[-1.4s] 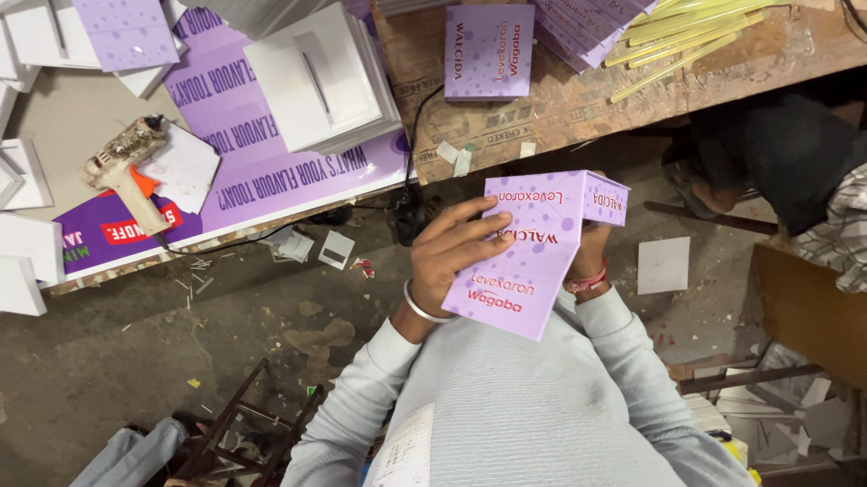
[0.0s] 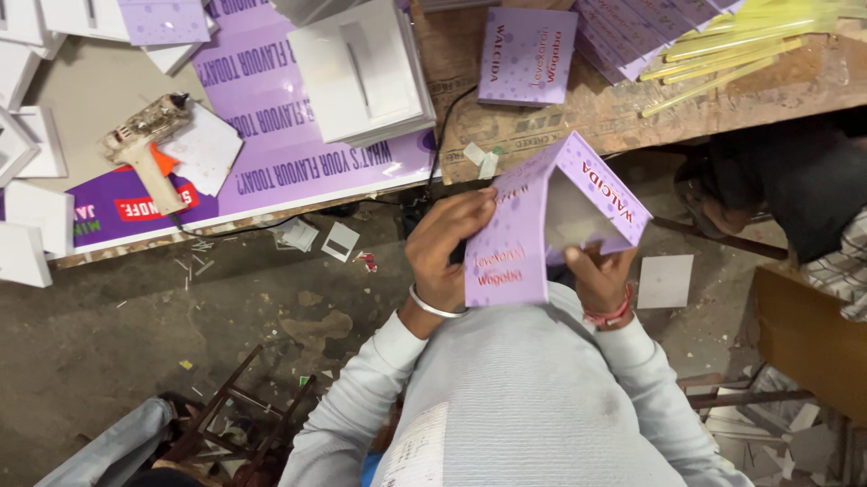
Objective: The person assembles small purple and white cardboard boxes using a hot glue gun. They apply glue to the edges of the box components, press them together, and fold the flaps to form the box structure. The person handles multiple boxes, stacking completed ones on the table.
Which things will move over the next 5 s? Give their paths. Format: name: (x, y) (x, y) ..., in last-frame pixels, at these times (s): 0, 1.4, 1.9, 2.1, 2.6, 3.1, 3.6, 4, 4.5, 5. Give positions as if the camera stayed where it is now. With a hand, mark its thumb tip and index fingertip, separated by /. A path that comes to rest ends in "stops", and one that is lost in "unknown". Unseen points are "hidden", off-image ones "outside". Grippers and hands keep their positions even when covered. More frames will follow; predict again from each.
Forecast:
purple cardboard box with hinged lid: (558, 223) (552, 228) (553, 227) (553, 227) (557, 227) (565, 222) (538, 223) (563, 226) (563, 213) (506, 206)
left hand: (510, 235)/(490, 206) (489, 225)/(490, 216) (489, 226)/(491, 219) (490, 226)/(491, 219) (494, 228)/(482, 199) (548, 322)/(521, 195) (527, 291)/(488, 178) (475, 256)/(478, 210) (465, 267)/(472, 247) (428, 246)/(430, 214)
right hand: (567, 242)/(601, 192) (588, 293)/(601, 203) (590, 290)/(600, 205) (590, 291)/(601, 204) (585, 290)/(599, 203) (579, 283)/(605, 202) (549, 293)/(582, 222) (615, 278)/(605, 204) (631, 239)/(616, 186) (565, 247)/(545, 214)

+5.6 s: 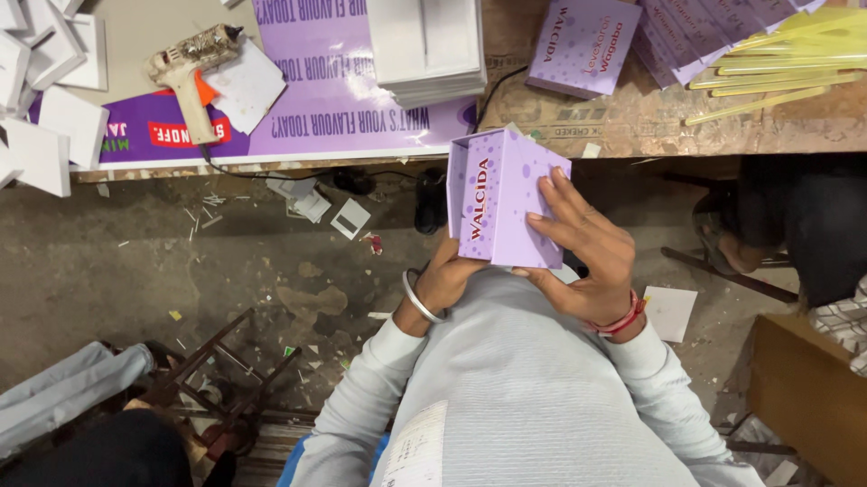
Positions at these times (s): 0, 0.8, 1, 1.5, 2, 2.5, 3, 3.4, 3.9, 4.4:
purple cardboard box with hinged lid: (508, 198) (518, 198) (560, 203) (552, 210) (557, 204) (531, 192) (541, 221) (511, 197) (615, 168) (795, 161)
left hand: (489, 255)/(499, 217) (478, 248)/(481, 215) (473, 257)/(478, 231) (467, 258)/(475, 227) (441, 247)/(450, 204) (491, 247)/(480, 210) (477, 239)/(473, 202) (464, 214)/(469, 211) (523, 206)/(531, 174) (588, 191)/(594, 176)
right hand: (512, 265)/(531, 215) (572, 242)/(593, 212) (680, 199)/(635, 198) (674, 223)/(623, 192) (642, 233)/(625, 175) (594, 247)/(587, 181) (573, 257)/(593, 199) (565, 262)/(584, 188) (643, 240)/(663, 191) (762, 211)/(783, 196)

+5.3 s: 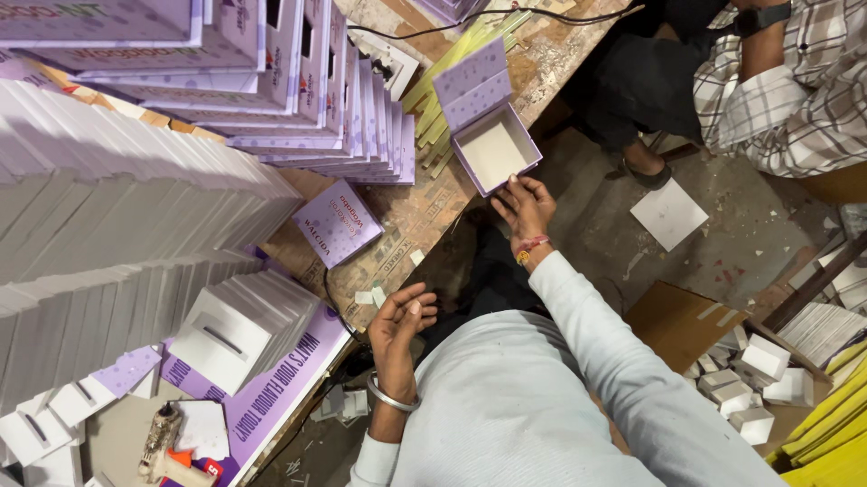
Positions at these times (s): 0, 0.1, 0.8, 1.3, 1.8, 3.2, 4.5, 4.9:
purple cardboard box with hinged lid: (489, 133) (485, 125) (485, 125) (485, 125) (485, 125) (424, 269) (404, 371) (375, 368)
left hand: (417, 303)/(422, 286) (417, 300)/(422, 284) (423, 299)/(428, 284) (435, 296)/(441, 281) (435, 298)/(441, 285) (412, 296)/(400, 279) (377, 397)/(357, 372) (313, 407)/(321, 387)
right hand: (509, 161)/(513, 163) (510, 166)/(507, 158) (534, 171)/(500, 157) (447, 280)/(437, 261) (452, 241)/(449, 202) (456, 313)/(445, 308) (410, 424)/(359, 350) (395, 407)/(347, 359)

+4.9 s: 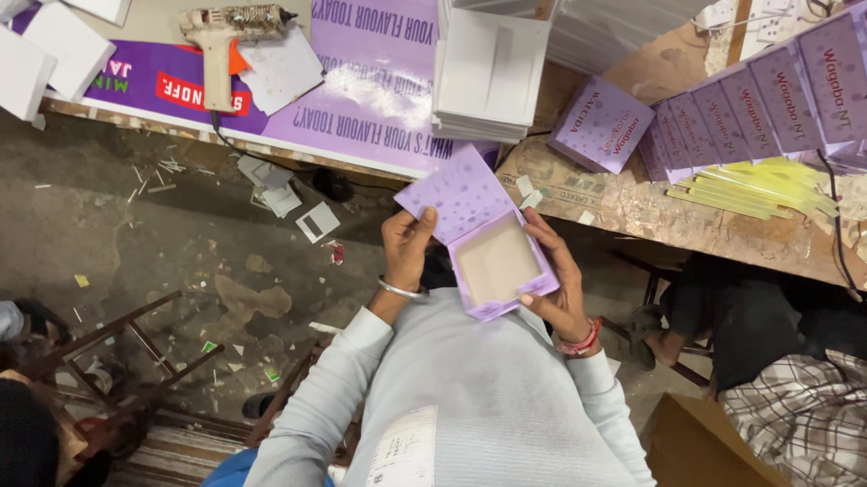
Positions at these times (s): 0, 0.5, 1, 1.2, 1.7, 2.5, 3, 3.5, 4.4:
purple cardboard box with hinged lid: (488, 243) (507, 240) (508, 247) (505, 247) (501, 253) (507, 249) (525, 245) (522, 244) (491, 237)
left hand: (436, 205)/(447, 200) (418, 211)/(432, 213) (436, 234)/(439, 223) (437, 234)/(442, 222) (451, 245)/(451, 227) (459, 261)/(450, 229) (504, 320)/(484, 219) (503, 315)/(492, 222) (455, 252)/(444, 222)
right hand: (520, 296)/(529, 222) (526, 280)/(561, 250) (531, 289)/(573, 258) (529, 294)/(576, 254) (566, 301)/(586, 238) (573, 295)/(588, 226) (540, 277)/(585, 221) (540, 274)/(579, 224) (527, 281)/(557, 226)

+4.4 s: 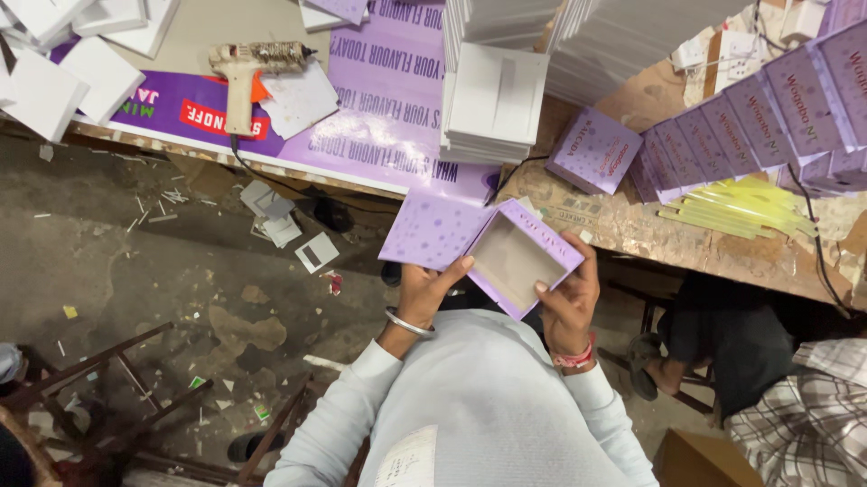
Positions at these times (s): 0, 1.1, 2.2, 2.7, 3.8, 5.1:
purple cardboard box with hinged lid: (499, 250) (474, 243) (479, 253) (478, 256) (495, 323) (475, 298)
left hand: (466, 262)/(455, 234) (446, 247)/(438, 233) (443, 252)/(436, 233) (443, 256)/(439, 237) (475, 303)/(457, 292) (460, 288)/(442, 274)
right hand: (537, 287)/(564, 234) (511, 284)/(529, 234) (509, 283)/(526, 238) (507, 286)/(524, 242) (531, 280)/(536, 262) (528, 300)/(533, 279)

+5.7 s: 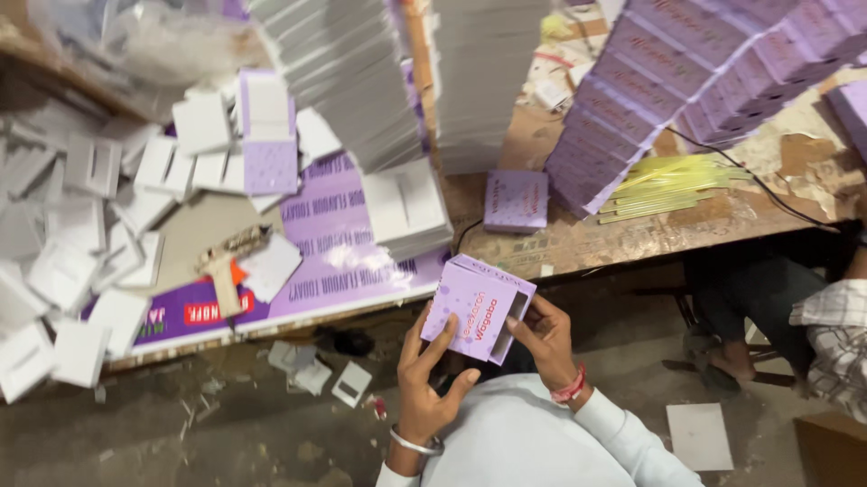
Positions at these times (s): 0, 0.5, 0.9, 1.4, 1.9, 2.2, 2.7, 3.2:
purple cardboard box with hinged lid: (478, 310) (520, 280) (477, 267) (325, 264) hidden hidden hidden hidden
left hand: (476, 371)/(451, 317) (479, 292)/(477, 267) (439, 274)/(446, 273) (300, 287)/(321, 282) (299, 190)/(289, 175) (465, 392)/(499, 380) (482, 417)/(512, 400) (180, 303)/(191, 274)
right hand: (510, 320)/(508, 293) (549, 293)/(545, 267) (513, 268)/(505, 242) (529, 240)/(519, 214) (476, 333)/(474, 316) (440, 337)/(437, 318) (440, 341)/(440, 325) (491, 332)/(492, 312)

